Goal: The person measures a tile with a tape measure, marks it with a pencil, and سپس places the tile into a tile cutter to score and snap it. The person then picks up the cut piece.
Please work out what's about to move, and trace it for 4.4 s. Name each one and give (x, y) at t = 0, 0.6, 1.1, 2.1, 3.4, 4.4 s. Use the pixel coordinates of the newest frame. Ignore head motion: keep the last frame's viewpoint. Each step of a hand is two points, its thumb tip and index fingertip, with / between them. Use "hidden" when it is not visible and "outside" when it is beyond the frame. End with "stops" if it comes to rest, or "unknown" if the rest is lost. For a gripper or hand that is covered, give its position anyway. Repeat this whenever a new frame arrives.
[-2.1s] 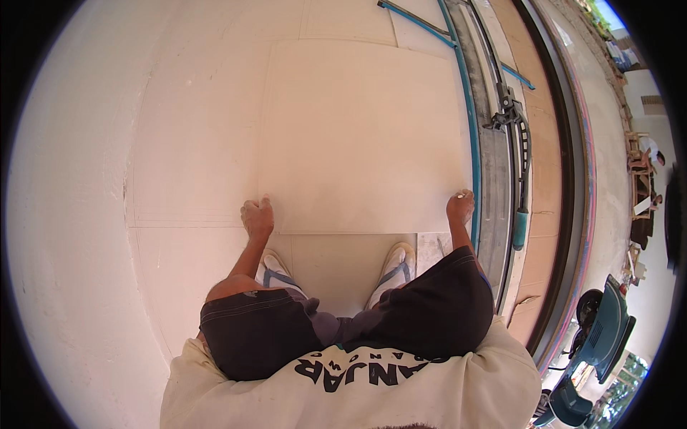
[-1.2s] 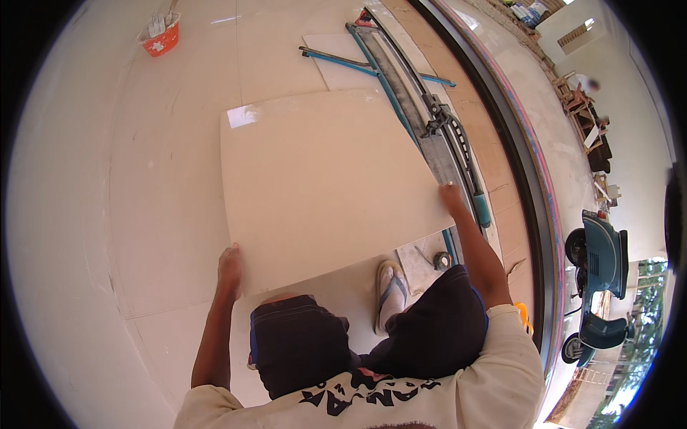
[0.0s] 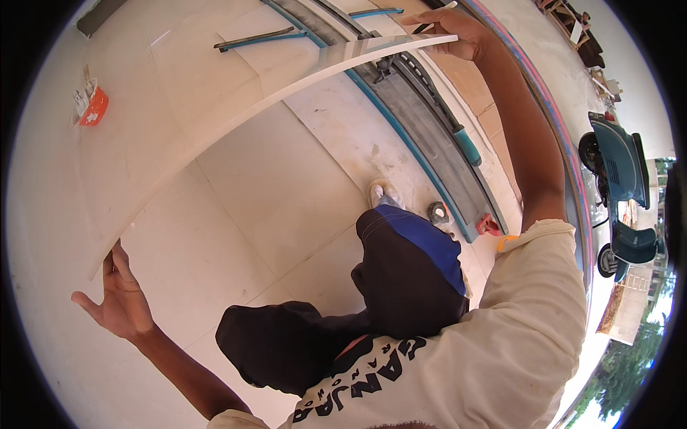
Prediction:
large beige tile: (231, 107) (271, 11) (220, 87) (229, 131) (227, 135) (222, 143)
black pencil: (434, 17) outside (357, 79) (332, 120) stops
narrow beige tile strip: (335, 15) (335, 15) (335, 15) (335, 15) (314, 21) (375, 10)
left hand: (80, 289)/(103, 237) (71, 123)/(85, 135) (59, 142)/(67, 157) (77, 165)/(69, 176) (72, 153)/(69, 167) (65, 158)/(67, 176)
right hand: (418, 16)/(407, 20) outside (336, 89)/(328, 95) (331, 123)/(334, 107) (337, 58)/(345, 58) (412, 65)/(415, 62)

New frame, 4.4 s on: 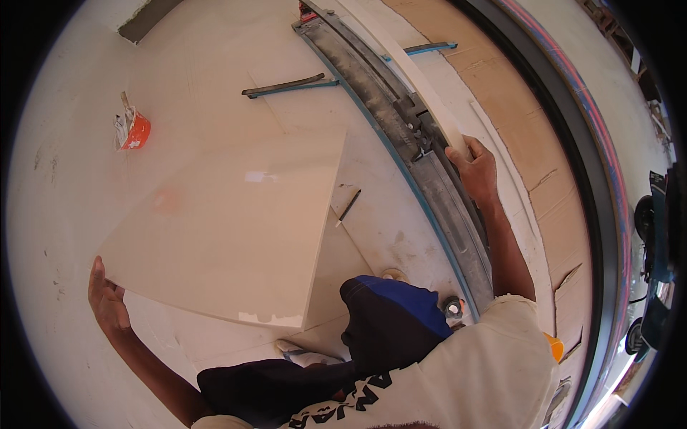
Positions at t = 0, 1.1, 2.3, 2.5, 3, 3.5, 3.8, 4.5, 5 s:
large beige tile: (236, 231) (222, 207) (237, 222) (240, 223) (238, 228) (215, 250) (208, 256) (242, 253) (280, 231)
narrow beige tile strip: (408, 66) (489, 159) stops
tile cutter handle with teal grip: (459, 177) (459, 177) (482, 210) (489, 201) (513, 254) (510, 282) hidden hidden hidden
left hand: (95, 263)/(101, 257) (95, 272)/(100, 262) (93, 273)/(103, 262) (92, 272)/(105, 263) (91, 275)/(99, 264) (99, 277)/(114, 264) (119, 284)/(135, 271) (194, 315)/(197, 311) (204, 249)/(206, 256)
right hand: (449, 150)/(456, 141) (499, 220)/(510, 210) (511, 276)/(518, 271) (520, 265)/(524, 257) (532, 323)/(543, 312) (518, 319)/(524, 311) (383, 194)/(364, 213) (355, 219)/(345, 224) (358, 210)/(353, 215)

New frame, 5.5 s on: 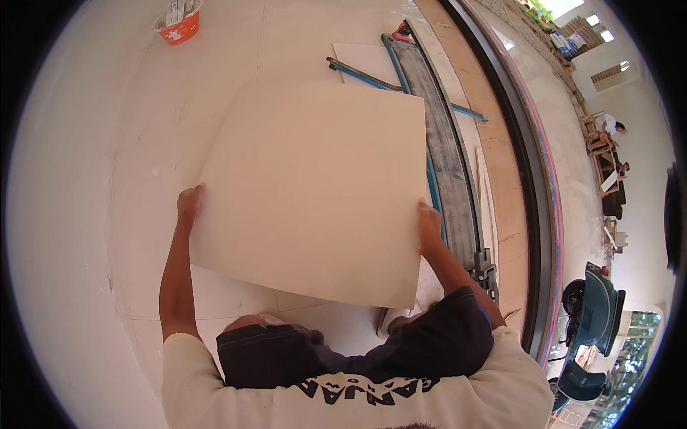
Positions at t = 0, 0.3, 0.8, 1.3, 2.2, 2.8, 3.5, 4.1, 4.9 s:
large beige tile: (317, 191) (320, 187) (352, 150) (365, 143) (384, 149) (408, 147) (437, 131) (446, 128) (452, 126)
left hand: (202, 183)/(196, 202) (201, 185)/(195, 201) (224, 151)/(217, 167) (255, 124)/(249, 143) (267, 145)/(267, 166) (315, 150)/(318, 168) (379, 124)/(377, 141) (396, 123)/(392, 138) (402, 120)/(393, 128)
right hand: (420, 200)/(408, 203) (430, 192)/(421, 199) (433, 164)/(429, 173) (430, 167)/(433, 171) (456, 184)/(451, 188) (471, 165)/(469, 174) (491, 151)/(491, 163) (495, 150)/(499, 154) (484, 178)/(479, 180)

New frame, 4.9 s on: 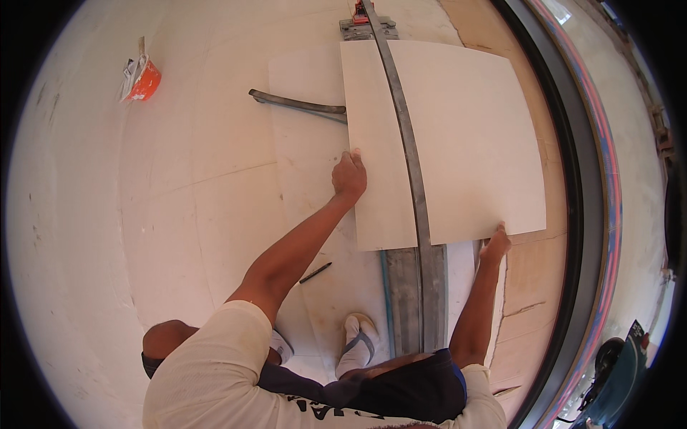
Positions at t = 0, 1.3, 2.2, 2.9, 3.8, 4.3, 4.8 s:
large beige tile: (449, 145) (464, 136) (468, 153) (470, 152) (462, 130) (457, 124) (457, 123)
left hand: (357, 149)/(352, 160) (388, 130)/(369, 133) (393, 117)/(373, 94) (393, 119)/(375, 96) stops
right hand: (502, 221)/(497, 221) (521, 203)/(515, 204) (509, 206)/(505, 205) (512, 208)/(505, 207) (510, 207)/(504, 203) stops

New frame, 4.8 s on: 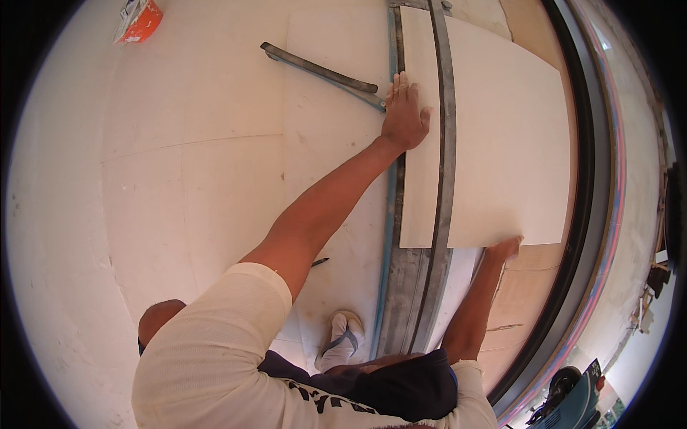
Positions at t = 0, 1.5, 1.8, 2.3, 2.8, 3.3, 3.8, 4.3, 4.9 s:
large beige tile: (492, 134) (498, 160) (495, 171) (493, 174) (502, 205) (489, 249) stops
tile cutter handle with teal grip: hidden hidden hidden hidden hidden hidden hidden (430, 346) (447, 322)
left hand: (428, 109)/(414, 84) (426, 99)/(413, 75) (421, 97)/(411, 73) (421, 96)/(411, 73) (419, 95)/(409, 71) (416, 90)/(409, 71) (418, 93)/(408, 73) (414, 169)/(411, 150) (407, 279)/(406, 265)
right hand: (518, 226)/(513, 220) (517, 229)/(514, 223) (518, 229)/(514, 222) (519, 230)/(514, 225) (508, 252)/(507, 251) (403, 409)/(416, 404) (405, 399)/(418, 391) (402, 401)/(417, 392) (410, 392)/(423, 386)

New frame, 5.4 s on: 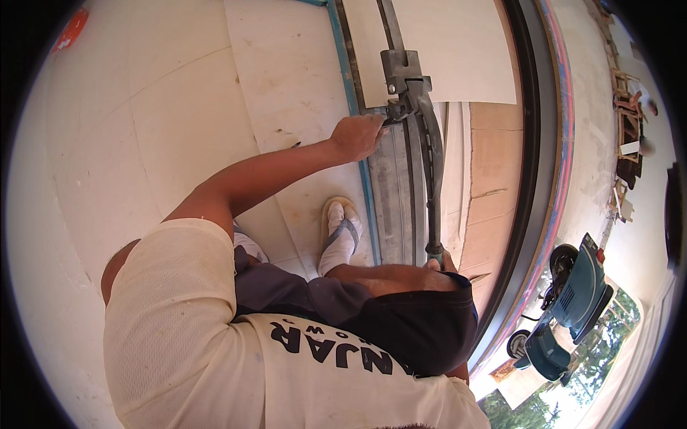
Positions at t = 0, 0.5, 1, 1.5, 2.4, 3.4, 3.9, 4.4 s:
tile cutter handle with teal grip: (435, 172) (436, 170) (435, 127) outside outside outside outside outside
left hand: (384, 133)/(372, 128) (384, 133)/(372, 130) (369, 93)/(359, 92) (288, 21)/(267, 18) stops
right hand: (431, 263)/(430, 256) (435, 264)/(441, 255) (430, 225)/(439, 217) outside outside outside outside outside

